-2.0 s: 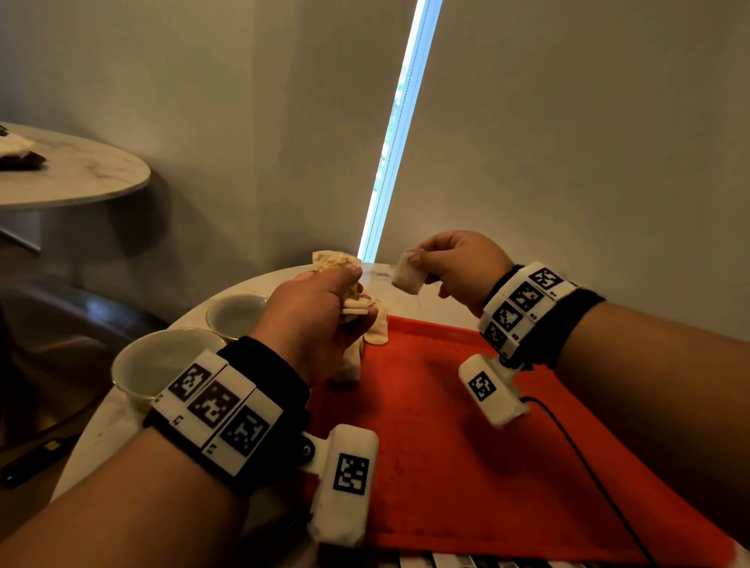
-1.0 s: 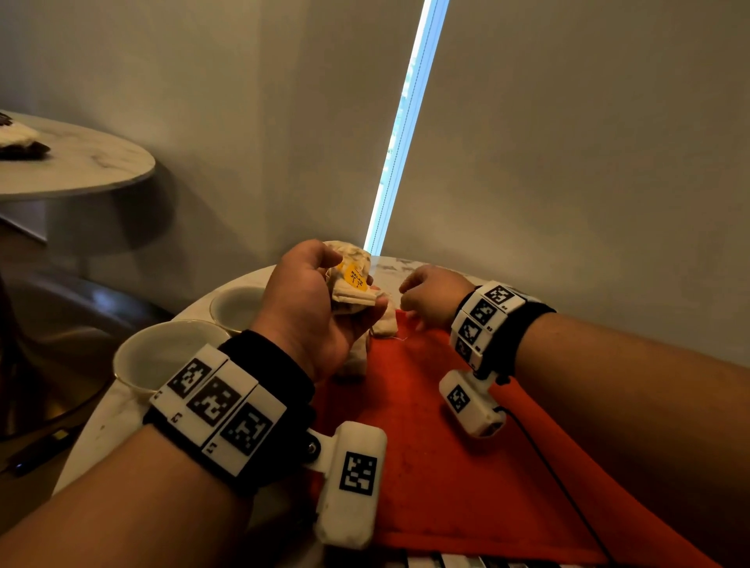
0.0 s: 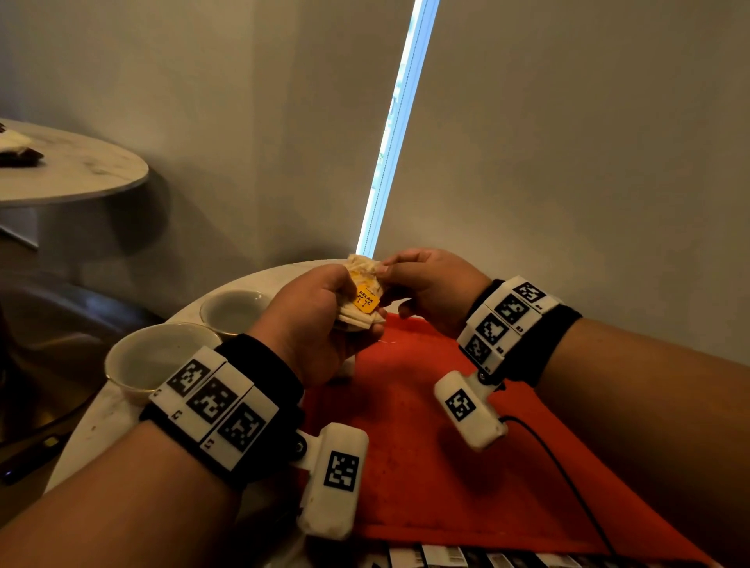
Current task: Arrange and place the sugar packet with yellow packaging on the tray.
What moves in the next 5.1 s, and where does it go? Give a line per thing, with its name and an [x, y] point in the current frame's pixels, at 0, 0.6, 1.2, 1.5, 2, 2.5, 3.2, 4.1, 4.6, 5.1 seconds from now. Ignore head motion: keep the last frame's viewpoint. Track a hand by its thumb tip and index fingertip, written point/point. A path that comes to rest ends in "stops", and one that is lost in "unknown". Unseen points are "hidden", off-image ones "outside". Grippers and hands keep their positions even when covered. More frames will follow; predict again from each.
stack of tea bags with yellow tags: [362, 295] [361, 294] [351, 279] [343, 271] [344, 271] [348, 274] [360, 286] stops
white tea bag: hidden [372, 261] [395, 266] [380, 318] [372, 329] [366, 331] [375, 331] stops
white tea bag: hidden hidden hidden hidden hidden hidden [365, 259] [375, 264] [376, 264] [391, 252]
left hand: [358, 290]/[377, 292] [358, 288]/[370, 294] [345, 274]/[355, 279] [336, 266]/[349, 272] [336, 265]/[347, 271] [341, 267]/[350, 273] [354, 280]/[368, 281] [354, 282]/[363, 285] [357, 284]/[368, 285] [352, 283]/[361, 285]
right hand: [379, 273]/[374, 276] [388, 264]/[389, 267] [410, 259]/[407, 259] [398, 315]/[393, 308] [378, 321]/[378, 319] [371, 317]/[371, 319] [382, 261]/[373, 267] [400, 256]/[395, 259] [389, 271]/[386, 269] [410, 246]/[404, 247]

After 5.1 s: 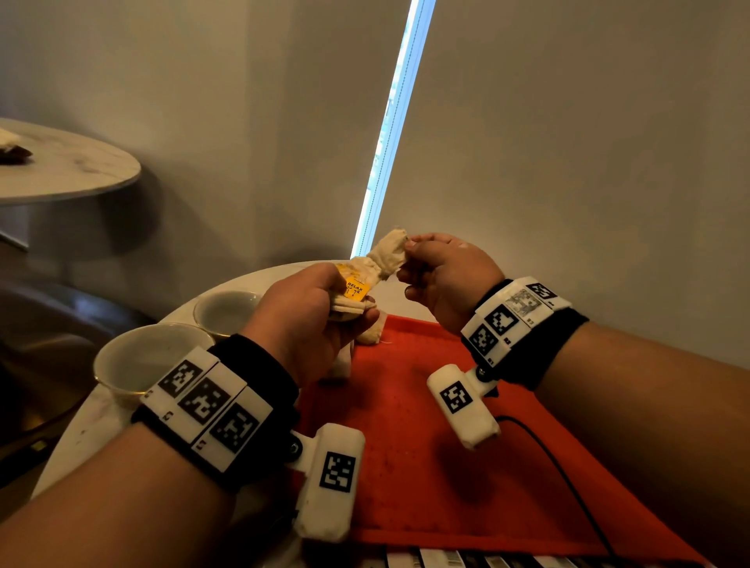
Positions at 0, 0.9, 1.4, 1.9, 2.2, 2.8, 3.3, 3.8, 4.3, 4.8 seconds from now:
stack of tea bags with yellow tags: [354, 289] [341, 268] [346, 271] [357, 281] [359, 282] [340, 273] [338, 268] [341, 271] stops
white tea bag: [388, 252] [366, 328] [368, 334] [368, 334] [368, 334] [368, 334] hidden hidden hidden hidden
white tea bag: hidden hidden hidden [370, 254] [373, 255] [396, 302] [369, 338] stops
left hand: [348, 283]/[357, 286] [334, 262]/[348, 265] [338, 264]/[352, 268] [352, 271]/[370, 276] [355, 275]/[366, 277] [335, 271]/[347, 270] [331, 263]/[347, 264] [334, 264]/[346, 264] [337, 266]/[352, 267] [357, 267]/[364, 258]
right hand: [406, 247]/[401, 247] [378, 320]/[372, 316] [382, 291]/[383, 294] [379, 256]/[376, 263] [387, 254]/[383, 260] [406, 290]/[403, 295] [378, 330]/[372, 327] [370, 309]/[373, 325] [372, 293]/[368, 315] [364, 283]/[375, 284]

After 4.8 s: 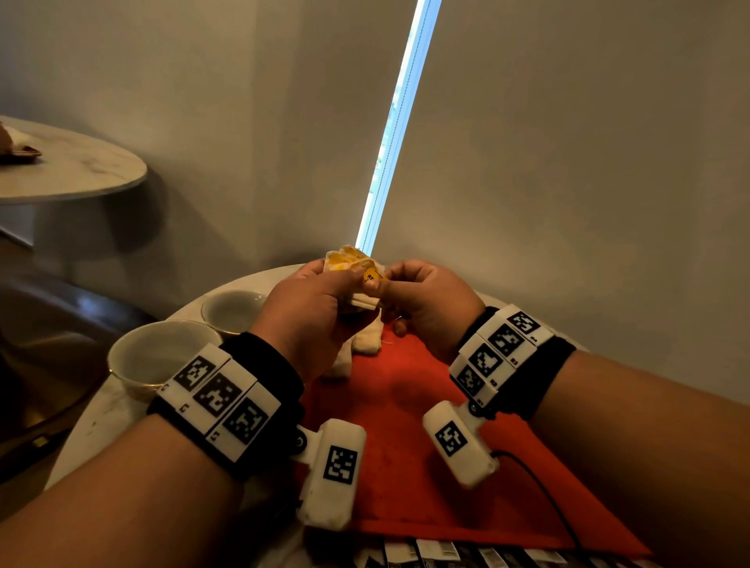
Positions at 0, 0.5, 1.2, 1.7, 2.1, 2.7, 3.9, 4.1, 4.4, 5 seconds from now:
stack of tea bags with yellow tags: [349, 269] [343, 271] [336, 263] [339, 263] [338, 263] [347, 267] [331, 271] stops
tea bag with yellow tag: [369, 285] [376, 287] [384, 339] [365, 336] [366, 337] [366, 337] hidden hidden hidden hidden
left hand: [360, 269]/[367, 260] [352, 275]/[358, 264] [331, 258]/[334, 249] [335, 260]/[335, 250] [334, 258]/[336, 250] [344, 262]/[343, 253] [330, 273]/[338, 266] stops
right hand: [367, 285]/[377, 285] [381, 287]/[381, 282] [397, 333]/[383, 328] [374, 330]/[366, 326] [368, 317]/[370, 318] [384, 253]/[374, 270] [389, 346]/[380, 337] [385, 348]/[376, 338] [378, 341]/[374, 332] [371, 340]/[360, 340]

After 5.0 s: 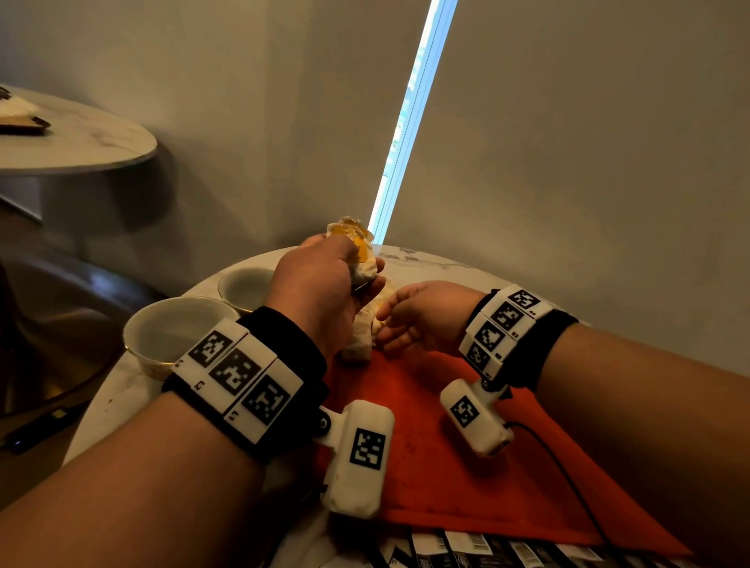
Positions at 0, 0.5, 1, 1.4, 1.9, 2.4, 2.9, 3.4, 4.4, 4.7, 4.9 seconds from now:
stack of tea bags with yellow tags: [356, 247] [356, 246] [368, 249] [367, 240] [349, 238] [359, 238] [360, 238] [363, 239] [372, 246] stops
tea bag with yellow tag: hidden hidden hidden [391, 264] [405, 297] [384, 328] stops
tea bag with yellow tag: hidden hidden hidden hidden hidden hidden hidden hidden [396, 263] [403, 265] [417, 263]
left hand: [352, 247]/[363, 242] [353, 247]/[360, 240] [376, 251]/[377, 241] [371, 244]/[380, 244] [351, 234]/[357, 226] [357, 234]/[360, 225] [357, 233]/[360, 223] [364, 234]/[363, 226] [398, 244]/[387, 239] [380, 242]/[388, 242] [363, 233]/[362, 227]
right hand: [392, 323]/[380, 323] [414, 273]/[415, 287] [410, 228]/[408, 251] [394, 274]/[396, 249] [416, 298]/[411, 284] [398, 328]/[389, 321] [396, 303]/[392, 308] [390, 320]/[381, 326] [394, 251]/[399, 250] [409, 255]/[412, 256] [423, 254]/[426, 255]

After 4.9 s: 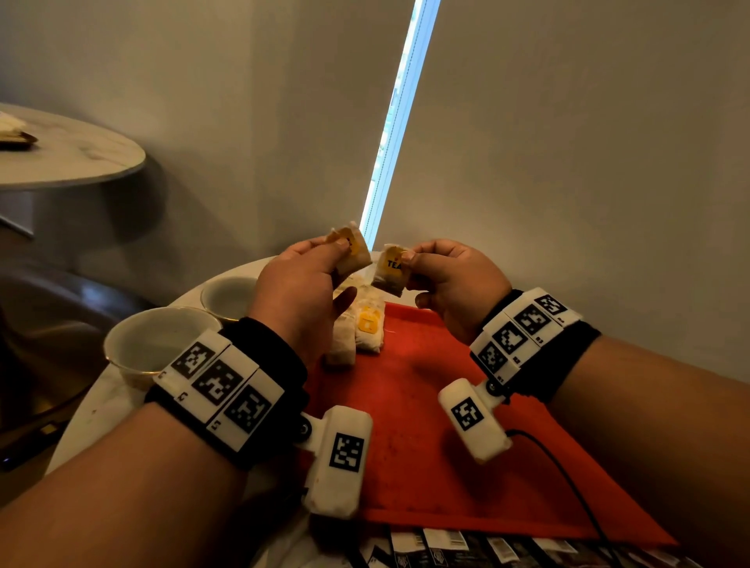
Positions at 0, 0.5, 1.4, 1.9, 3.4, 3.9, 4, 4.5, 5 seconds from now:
tea bag with yellow tag: [393, 268] [387, 335] [363, 328] [363, 328] hidden hidden hidden hidden hidden
tea bag with yellow tag: [352, 249] [344, 247] [340, 249] [344, 252] [359, 335] [357, 324] stops
left hand: [342, 240]/[342, 235] [340, 237]/[335, 226] [342, 239]/[340, 231] [347, 245]/[342, 238] [347, 250]/[352, 249] [343, 252]/[354, 259] [339, 250]/[351, 257] [348, 254]/[356, 266] [366, 276]/[372, 293]
right hand: [403, 259]/[405, 260] [400, 326]/[389, 317] [374, 305]/[381, 312] [372, 326]/[365, 337] [378, 334]/[376, 337] [357, 328]/[357, 344] [354, 328]/[351, 341] [393, 274]/[395, 302] [375, 245]/[374, 293]

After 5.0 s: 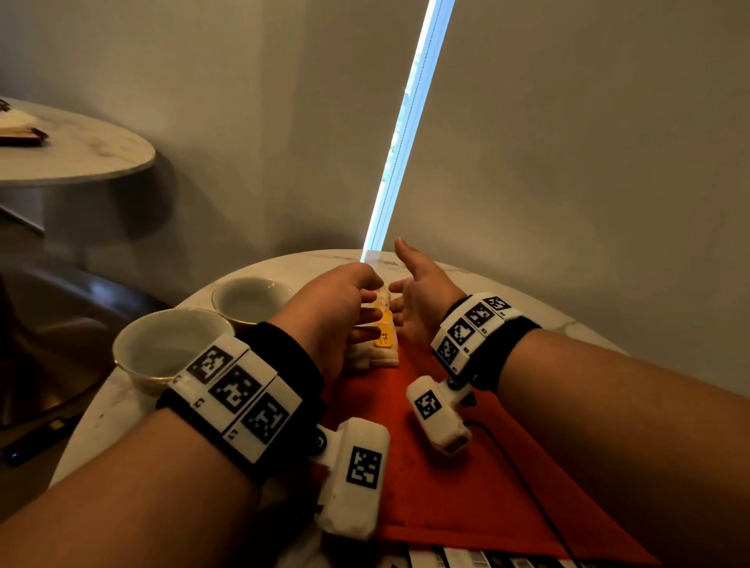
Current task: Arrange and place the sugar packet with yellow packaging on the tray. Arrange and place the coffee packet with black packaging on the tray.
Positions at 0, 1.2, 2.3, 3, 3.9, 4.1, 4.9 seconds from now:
left hand: [382, 279]/[387, 296] [372, 267]/[384, 284] [346, 234]/[364, 246] [318, 215]/[328, 231] [732, 371]/outside [679, 365]/[710, 406] outside
right hand: [390, 246]/[387, 295] [404, 245]/[396, 299] [359, 286]/[345, 342] [629, 283]/[597, 305] outside outside outside

